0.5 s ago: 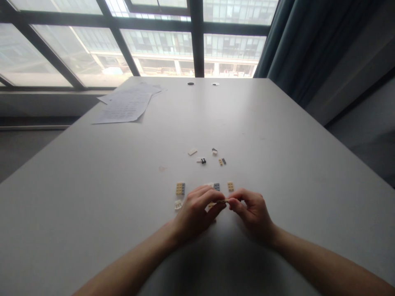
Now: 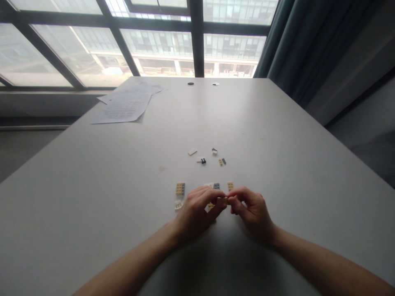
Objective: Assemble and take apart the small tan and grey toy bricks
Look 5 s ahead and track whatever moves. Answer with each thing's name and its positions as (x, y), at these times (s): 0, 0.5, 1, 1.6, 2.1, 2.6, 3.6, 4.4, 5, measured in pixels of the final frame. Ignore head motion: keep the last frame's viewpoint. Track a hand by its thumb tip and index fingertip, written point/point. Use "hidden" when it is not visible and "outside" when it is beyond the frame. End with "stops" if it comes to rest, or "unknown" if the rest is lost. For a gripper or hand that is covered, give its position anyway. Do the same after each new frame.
long tan plate: (226, 200) (226, 201) (226, 203) (225, 204) (224, 197) (224, 199) (220, 209) (218, 208) (227, 208)
left hand: (224, 203)/(225, 202) (225, 205)/(227, 201) (228, 211)/(228, 204) (228, 211)/(230, 204) (219, 197)/(221, 199) (219, 198)/(218, 191) (203, 224)/(210, 220) (215, 248)/(220, 227) (213, 246)/(220, 230)
right hand: (231, 200)/(228, 200) (232, 197)/(229, 195) (232, 197)/(229, 197) (230, 196)/(228, 198) (231, 199)/(227, 198) (230, 206)/(229, 202) (225, 219)/(218, 199) (222, 217)/(217, 201) (223, 212)/(236, 204)

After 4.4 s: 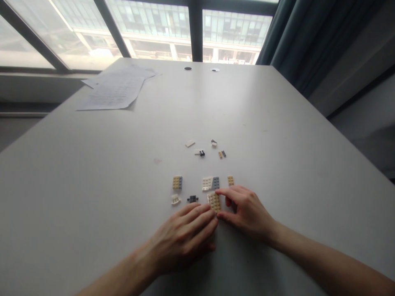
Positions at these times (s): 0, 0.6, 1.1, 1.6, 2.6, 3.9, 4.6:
long tan plate: (217, 203) (226, 203) (217, 206) (217, 202) (219, 201) (221, 208) (219, 199)
long tan plate: (210, 201) (210, 201) (210, 201) (210, 201) (210, 201) (209, 202) (212, 210)
left hand: (214, 244)/(220, 223) (212, 242)/(219, 226) (212, 238)/(218, 226) (212, 240)/(219, 226) (212, 239)/(218, 226) (207, 222)/(215, 211) (207, 229)/(215, 221)
right hand: (221, 212)/(216, 195) (222, 207)/(236, 199) (220, 215)/(216, 209) (221, 214)/(220, 211) (224, 208)/(224, 213) (217, 230)/(223, 231) (220, 221)/(220, 217)

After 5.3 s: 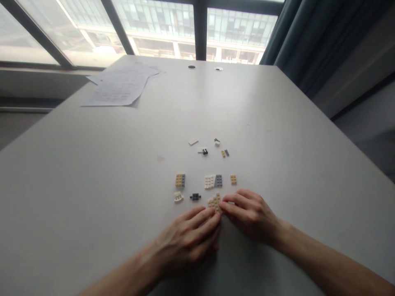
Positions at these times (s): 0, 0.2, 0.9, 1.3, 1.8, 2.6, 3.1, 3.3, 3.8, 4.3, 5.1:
flat white tile: (193, 142) (193, 142) (193, 142) (193, 142) (193, 142) (192, 144) (228, 196) (229, 202) (225, 209) (270, 142) (232, 162)
flat white tile: (201, 151) (201, 151) (201, 151) (201, 151) (201, 151) (201, 151) (201, 151) (201, 151) (201, 151) (201, 151) (225, 158)
left hand: (217, 241)/(224, 228) (215, 238)/(223, 226) (211, 231)/(220, 223) (199, 218)/(203, 215) (189, 155)/(189, 142) (192, 141)/(193, 144) (220, 196)/(224, 195) (223, 200)/(228, 196) (223, 206)/(219, 209) (193, 157)/(197, 144) (219, 160)/(221, 160)
right hand: (228, 210)/(220, 208) (226, 212)/(219, 211) (225, 209)/(220, 209) (228, 205)/(225, 203) (235, 192)/(233, 193) (235, 191)/(233, 193) (237, 202)/(228, 195) (232, 206)/(231, 201) (229, 214)/(221, 202) (262, 154)/(265, 140) (235, 167)/(231, 159)

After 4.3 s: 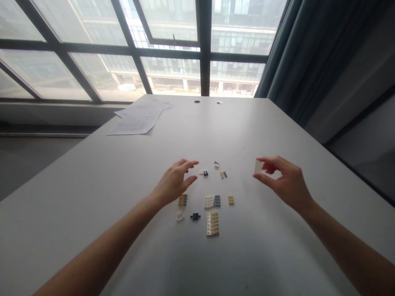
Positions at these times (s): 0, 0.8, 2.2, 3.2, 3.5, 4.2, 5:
flat white tile: (258, 167) (231, 184) stops
flat white tile: (202, 173) (223, 181) (226, 184) stops
left hand: (196, 179)/(200, 167) (219, 182)/(220, 182) (225, 184)/(224, 186) (225, 191)/(220, 189) (221, 190)/(221, 184) (225, 190)/(225, 184) (219, 172)/(221, 170)
right hand: (253, 177)/(255, 165) (234, 189)/(231, 181) (228, 192)/(229, 187) (231, 188)/(230, 185) (231, 189)/(228, 181) (230, 190)/(228, 182) (235, 180)/(230, 174)

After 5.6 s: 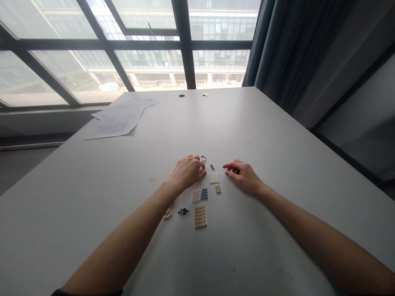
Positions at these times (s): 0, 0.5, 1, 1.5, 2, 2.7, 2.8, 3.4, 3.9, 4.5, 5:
small narrow tan plate: (205, 171) (214, 190) (215, 190) (216, 191) (216, 191) (215, 194) stops
small black brick: hidden (194, 165) (194, 165) (194, 165) (194, 165) (193, 164) (193, 164) (194, 193) (171, 198) (181, 193) (180, 194)
left hand: (205, 170)/(205, 171) (214, 193)/(214, 190) (213, 194)/(214, 190) (215, 194)/(216, 191) (216, 194)/(216, 191) (195, 165)/(195, 166) (194, 164)/(195, 166) (193, 192)/(195, 200) (166, 197)/(168, 205) (146, 193)/(149, 197) (150, 190)/(153, 190)
right hand: (226, 171)/(222, 168) (235, 193)/(228, 188) (225, 195)/(217, 190) (224, 195)/(218, 193) (225, 195)/(218, 192) (226, 197)/(219, 193) (226, 197)/(219, 192) (207, 206)/(199, 189) (173, 201)/(172, 199) (181, 197)/(182, 194) (209, 168)/(208, 164)

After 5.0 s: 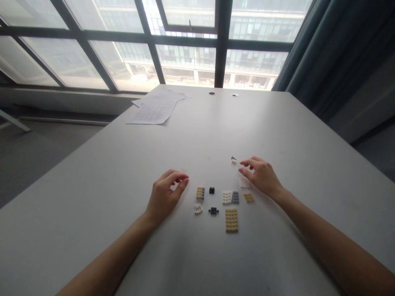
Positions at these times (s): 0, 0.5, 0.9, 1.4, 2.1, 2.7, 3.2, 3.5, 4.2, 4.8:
small narrow grey plate: (242, 169) (241, 168) (241, 168) (238, 169) (236, 169) (209, 171) (207, 171) (208, 170) (208, 170) hidden
small narrow grey plate: (234, 158) (233, 158) (223, 154) (206, 169) (205, 170) (205, 171) (205, 171) (206, 170) (206, 170) hidden
tiny white brick: (234, 162) (234, 162) (234, 162) (234, 162) (234, 162) hidden hidden hidden (228, 166) (232, 175)
left hand: (186, 180)/(187, 181) (227, 158)/(235, 155) (220, 154)/(222, 155) (204, 168)/(210, 167) (206, 173)/(206, 171) (206, 174)/(207, 171) (206, 174)/(207, 171) (206, 174)/(207, 167) (211, 171)/(213, 165) (227, 174)/(224, 175)
right hand: (240, 169)/(239, 166) (244, 169)/(239, 165) (242, 169)/(239, 169) (242, 171)/(238, 168) (239, 172)/(235, 171) (214, 172)/(207, 169) (210, 174)/(207, 172) (226, 160)/(224, 154) (229, 166)/(228, 168) (235, 176)/(233, 175)

